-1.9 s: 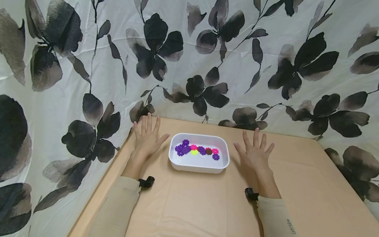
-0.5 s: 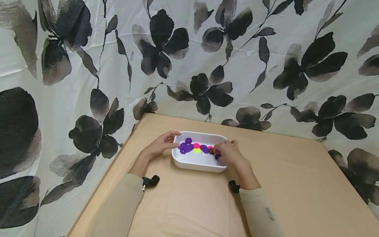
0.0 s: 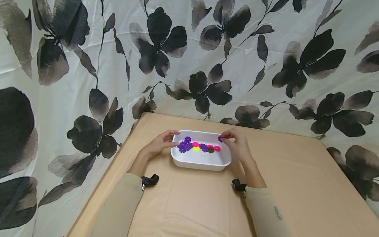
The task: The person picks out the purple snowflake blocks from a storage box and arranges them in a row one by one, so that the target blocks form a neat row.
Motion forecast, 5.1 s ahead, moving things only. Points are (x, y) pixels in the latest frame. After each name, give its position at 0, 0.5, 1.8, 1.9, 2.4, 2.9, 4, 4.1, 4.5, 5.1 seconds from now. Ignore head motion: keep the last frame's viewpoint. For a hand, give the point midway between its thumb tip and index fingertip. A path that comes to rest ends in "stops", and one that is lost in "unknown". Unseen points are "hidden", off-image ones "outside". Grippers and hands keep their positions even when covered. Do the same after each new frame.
purple snowflake block: (220, 139) (239, 145) (234, 154) stops
purple snowflake block: (204, 148) (204, 148) (204, 148) (204, 148) (204, 148) (204, 147) (206, 140) (210, 138) (228, 135) (241, 148)
right hand: (222, 139) (238, 144) (227, 133) (223, 131) (205, 141) (201, 149) (205, 142) (209, 140) (228, 135) (241, 149)

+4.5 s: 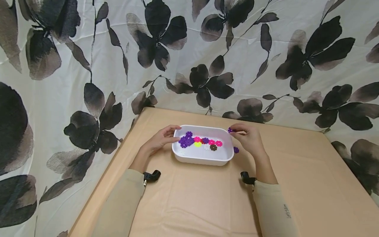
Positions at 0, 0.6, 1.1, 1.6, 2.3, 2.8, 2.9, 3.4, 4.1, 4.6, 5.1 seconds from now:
purple snowflake block: (230, 130) (244, 144) (243, 149) stops
right hand: (230, 131) (243, 144) (242, 149) (242, 143) (232, 125) (207, 132) (203, 133) (196, 135) (195, 146) (197, 147) (200, 145)

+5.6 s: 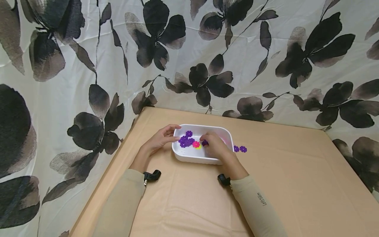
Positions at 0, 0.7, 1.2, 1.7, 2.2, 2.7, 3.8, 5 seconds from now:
purple snowflake block: (204, 143) (200, 147) (210, 135) (236, 131) (249, 141) (251, 149) (252, 153) (252, 153)
right hand: (201, 144) (199, 148) (210, 136) (236, 130) (249, 140) (251, 148) (199, 136) (187, 146)

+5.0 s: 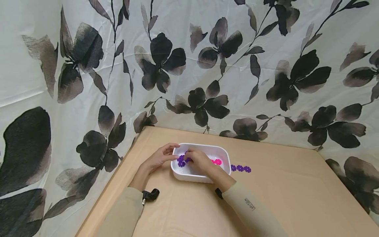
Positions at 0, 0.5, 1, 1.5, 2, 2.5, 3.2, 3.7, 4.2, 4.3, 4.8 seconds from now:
purple snowflake block: (186, 159) (200, 152) (230, 147) (245, 151) (253, 161) (254, 169) stops
right hand: (185, 162) (199, 154) (230, 149) (246, 152) (254, 161) (254, 170) (234, 152) (201, 155) (187, 161) stops

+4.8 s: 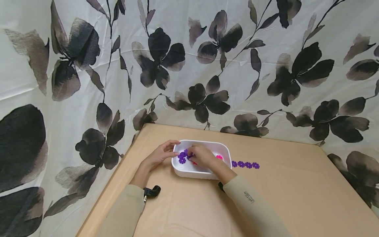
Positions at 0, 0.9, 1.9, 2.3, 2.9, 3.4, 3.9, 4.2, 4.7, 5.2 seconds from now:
purple snowflake block: (189, 154) (204, 147) (247, 142) (255, 150) (262, 163) stops
right hand: (187, 159) (203, 148) (248, 141) (257, 149) (263, 163) (263, 166) (255, 154) (247, 146) (221, 151) (204, 154)

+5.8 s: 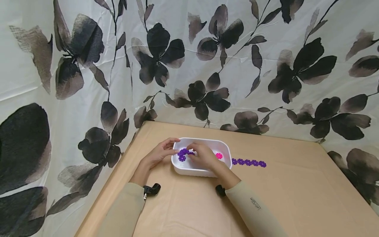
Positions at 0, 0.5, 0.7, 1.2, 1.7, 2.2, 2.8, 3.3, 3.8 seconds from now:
purple snowflake block: (191, 154) (190, 155) (191, 155) (192, 154) (195, 149) (209, 145) (243, 138) (264, 141) (270, 156)
right hand: (187, 154) (187, 157) (188, 157) (188, 158) (192, 150) (206, 146) (241, 138) (262, 141) (268, 158)

